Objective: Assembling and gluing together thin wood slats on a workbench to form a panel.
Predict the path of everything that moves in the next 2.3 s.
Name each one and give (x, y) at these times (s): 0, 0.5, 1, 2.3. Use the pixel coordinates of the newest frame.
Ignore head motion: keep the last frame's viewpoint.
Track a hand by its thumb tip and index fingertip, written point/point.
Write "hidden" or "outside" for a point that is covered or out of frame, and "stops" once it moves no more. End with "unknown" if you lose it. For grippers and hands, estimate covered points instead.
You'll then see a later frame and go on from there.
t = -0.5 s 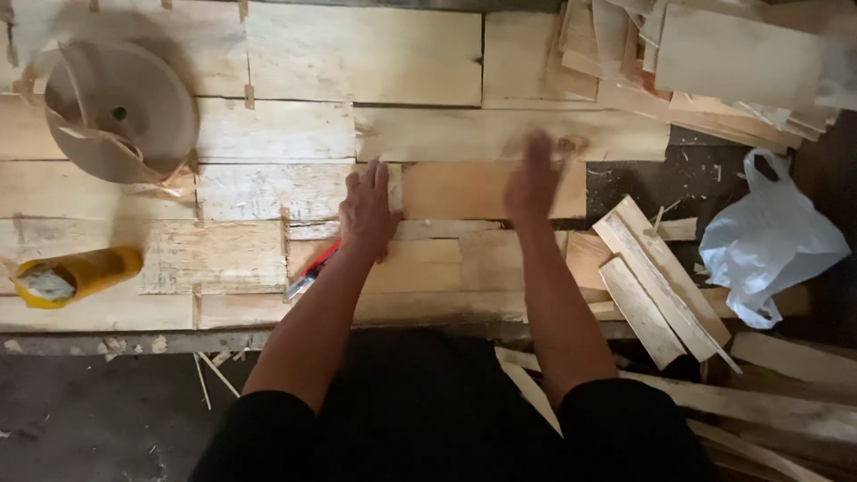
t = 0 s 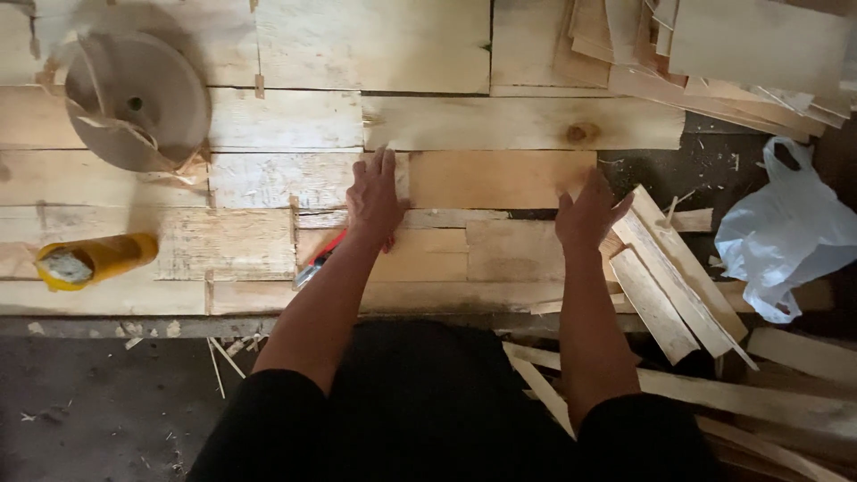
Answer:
red and blue utility knife: (319, 260) (319, 260) hidden (340, 268)
left hand: (408, 205)/(389, 151) (404, 206)/(388, 151) (374, 176)/(363, 144) (266, 310)/(247, 301)
right hand: (563, 196)/(596, 169) (563, 200)/(585, 177) (521, 205)/(524, 188) (349, 258)/(351, 252)

